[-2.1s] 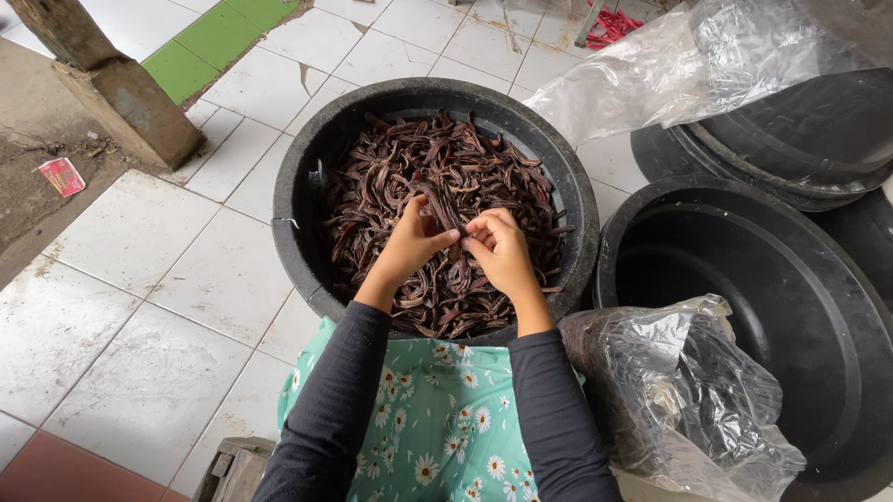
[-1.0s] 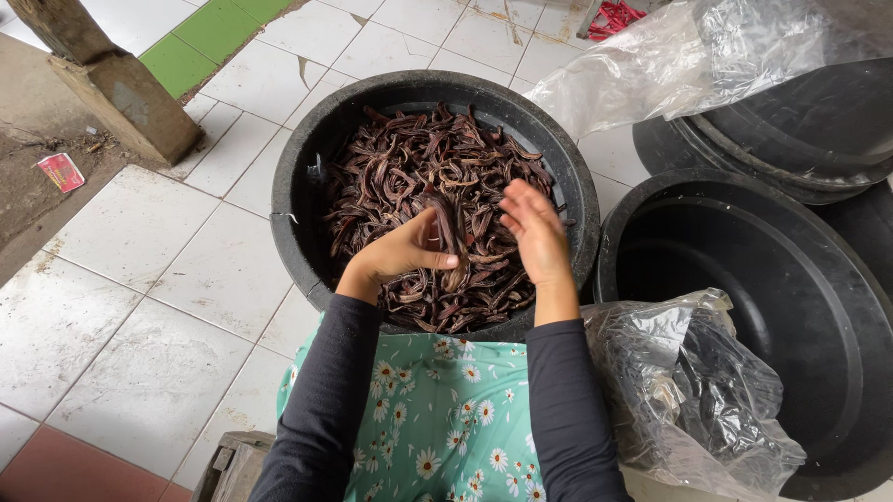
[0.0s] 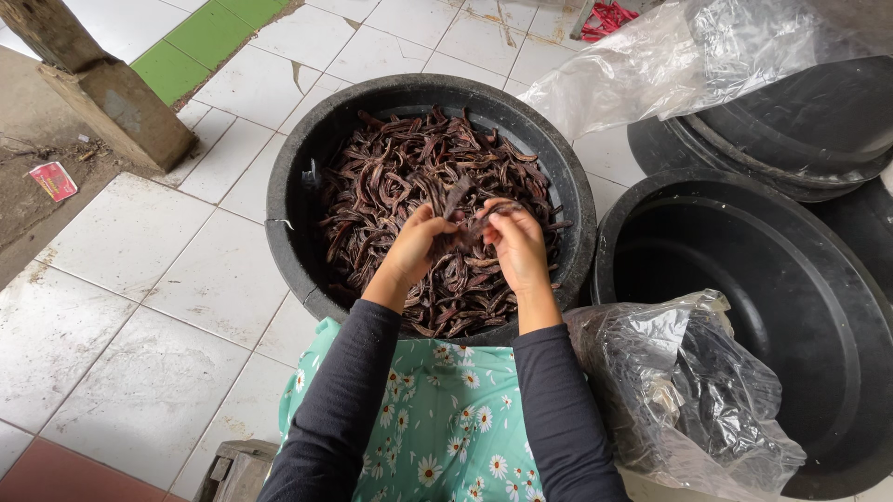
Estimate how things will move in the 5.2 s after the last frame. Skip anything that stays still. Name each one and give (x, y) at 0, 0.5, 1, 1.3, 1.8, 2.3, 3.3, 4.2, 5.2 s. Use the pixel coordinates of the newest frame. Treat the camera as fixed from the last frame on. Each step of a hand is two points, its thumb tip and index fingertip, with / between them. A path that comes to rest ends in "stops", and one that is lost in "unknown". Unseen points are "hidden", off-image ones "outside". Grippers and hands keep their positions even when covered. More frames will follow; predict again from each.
bunch of dried brown strips: (458, 219) (408, 209) (446, 234) (447, 219) (410, 204) (407, 225) (452, 237) (454, 222) (430, 216)
left hand: (448, 222)/(448, 210) (418, 201)/(420, 186) (443, 213)/(449, 214) (435, 214)/(442, 222) (422, 208)/(427, 205) (402, 192)/(420, 194) (449, 225)/(463, 231) (454, 229)/(454, 223) (433, 211)/(434, 201)
right hand: (495, 217)/(488, 208) (474, 224)/(486, 189) (457, 234)/(457, 219) (498, 213)/(491, 210) (486, 226)/(508, 187) (490, 230)/(487, 228) (504, 208)/(504, 205) (480, 217)/(483, 194) (491, 219)/(503, 201)

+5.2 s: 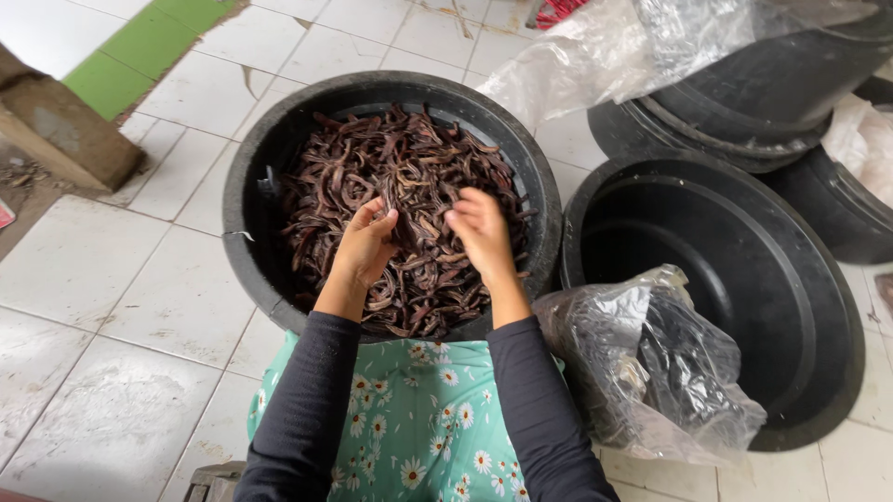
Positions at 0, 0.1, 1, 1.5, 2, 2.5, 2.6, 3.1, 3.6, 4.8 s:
bunch of dried brown strips: (389, 216) (412, 219) (421, 253) (387, 210) (338, 195) (422, 219) (425, 224) (422, 225) (424, 214) (349, 204)
left hand: (391, 211)/(392, 201) (402, 211)/(404, 202) (417, 245)/(428, 247) (413, 217)/(398, 215) (350, 213)/(335, 198) (429, 241)/(428, 223) (432, 245)/(428, 227) (430, 243)/(416, 231) (425, 231)/(424, 225) (342, 193)/(337, 185)
right hand: (450, 215)/(462, 195) (427, 236)/(429, 218) (476, 213)/(469, 212) (458, 217)/(452, 214) (485, 205)/(479, 196) (431, 224)/(434, 209) (430, 225)/(431, 215) (425, 228)/(428, 223) (428, 221)/(428, 218) (473, 215)/(475, 214)

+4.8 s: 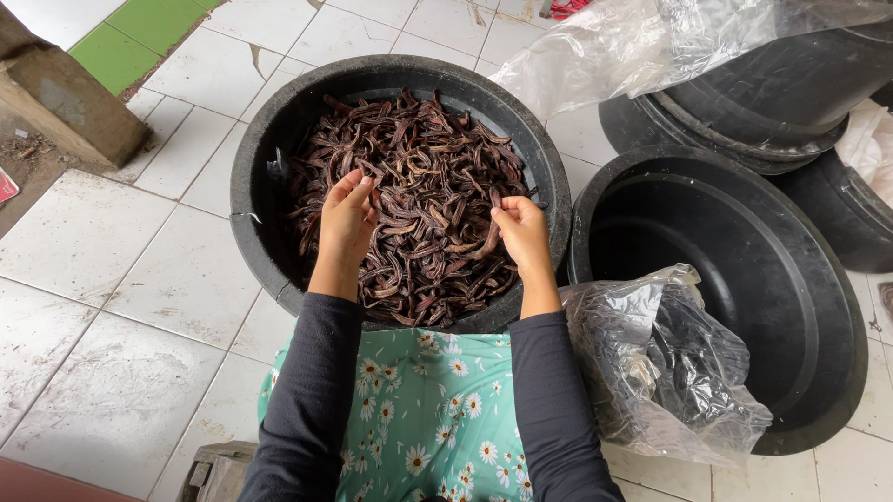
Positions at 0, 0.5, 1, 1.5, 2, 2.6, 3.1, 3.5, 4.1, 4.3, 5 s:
left hand: (365, 181)/(360, 172) (350, 179)/(338, 170) (350, 180)/(348, 170) (348, 180)/(349, 168) (376, 187)/(381, 180) (375, 181)/(380, 183) (379, 184)/(384, 185) (376, 187)/(384, 184) (373, 183)/(377, 189) (369, 180)/(374, 186) (367, 181)/(375, 181)
right hand: (494, 209)/(496, 208) (495, 206)/(499, 209) (505, 198)/(512, 186) (560, 217)/(563, 207) (670, 359)/(666, 337) (604, 367)/(618, 329) (589, 384)/(597, 339) (594, 390)/(600, 344) (605, 405)/(610, 358) (615, 416)/(617, 367) (616, 424)/(614, 373)

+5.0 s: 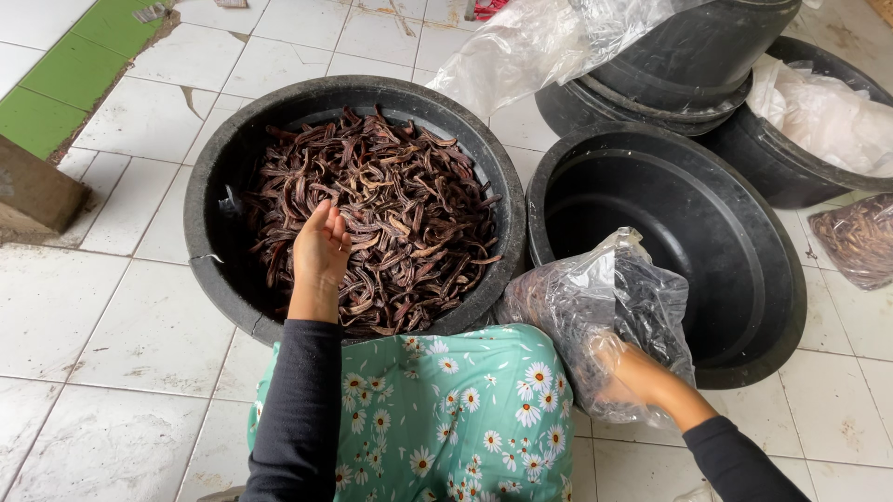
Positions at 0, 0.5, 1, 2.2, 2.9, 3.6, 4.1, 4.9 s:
handful of dried brown strips: hidden hidden (663, 307) (410, 223) (381, 215) (348, 215) (359, 218) (362, 234)
left hand: (322, 203)/(330, 202) (326, 202)/(331, 207) (329, 204)/(335, 201) (393, 199)/(419, 200) (402, 224)/(390, 212) (362, 221)/(358, 204) (374, 218)/(361, 212) (359, 212)/(374, 213)
right hand: (598, 396)/(589, 349) (604, 396)/(611, 364) (654, 320)/(658, 313) (402, 194)/(402, 196) (406, 230)/(404, 222) (450, 206)/(455, 187) (397, 241)/(394, 221) (397, 219)/(398, 209)

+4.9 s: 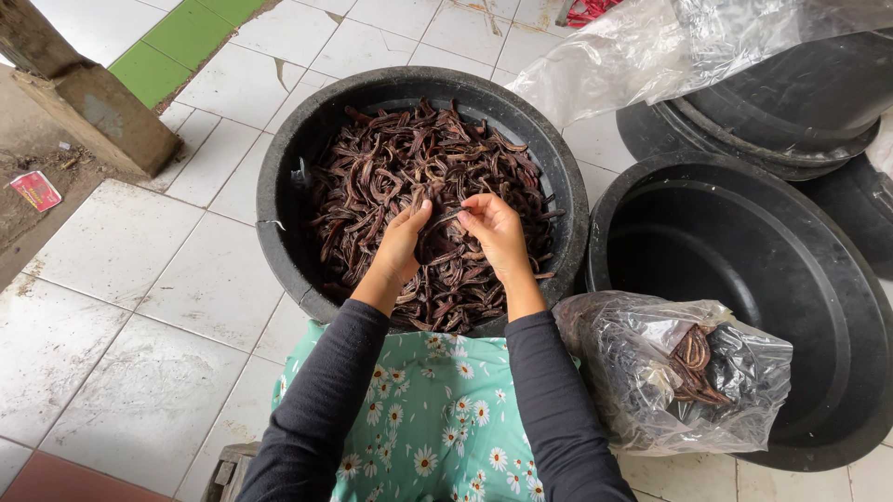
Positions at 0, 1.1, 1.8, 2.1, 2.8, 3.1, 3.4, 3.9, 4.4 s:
handful of dried brown strips: (424, 223) (446, 234) (431, 225) (391, 208) (400, 219) (415, 208) (411, 206) (406, 222) (437, 232)
left hand: (425, 202)/(439, 205) (445, 214)/(453, 216) (438, 207)/(443, 209) (378, 183)/(382, 189) (399, 193)/(402, 197) (421, 199)/(421, 203) (413, 189)/(410, 197) (399, 202)/(404, 197) (435, 213)/(441, 214)
right hand: (460, 214)/(462, 204) (458, 216)/(460, 207) (451, 223)/(449, 211) (469, 217)/(467, 205) (478, 217)/(476, 209) (462, 220)/(470, 193) (454, 237)/(454, 220) (476, 211)/(473, 205) (460, 212)/(457, 207)

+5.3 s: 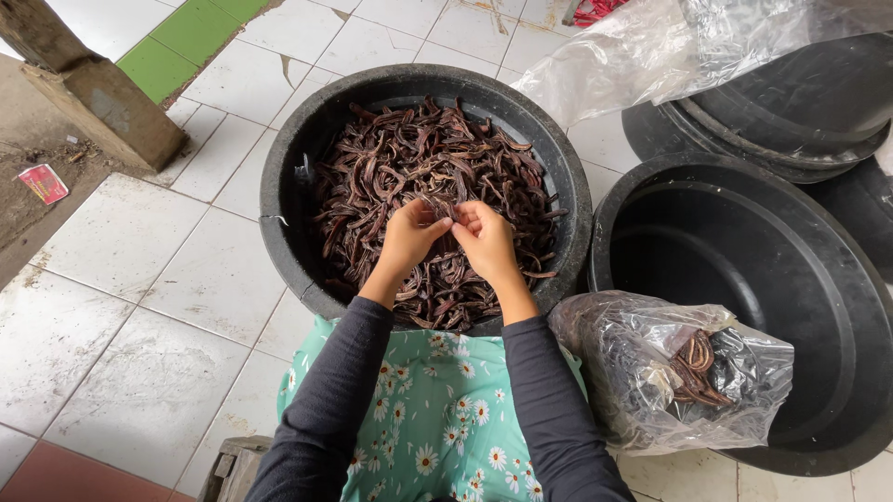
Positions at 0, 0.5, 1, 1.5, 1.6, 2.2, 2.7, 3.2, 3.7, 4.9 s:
handful of dried brown strips: (437, 209) (434, 212) (440, 210) (433, 204) (433, 206) (425, 207) (345, 198) (424, 211) (439, 214) (378, 204)
left hand: (447, 220)/(445, 210) (423, 202)/(419, 204) (455, 223)/(442, 201) (450, 221)/(436, 194) (453, 223)/(437, 199) (446, 219)/(431, 196) (370, 216)/(350, 194) (435, 221)/(431, 196) (423, 227)/(420, 206) (383, 217)/(376, 195)
right hand: (455, 225)/(455, 211) (442, 230)/(455, 224) (479, 211)/(481, 187) (456, 227)/(462, 199) (459, 221)/(466, 198) (481, 209)/(479, 208) (535, 211)/(534, 211) (458, 231)/(461, 211) (472, 226)/(471, 221) (497, 217)/(496, 218)

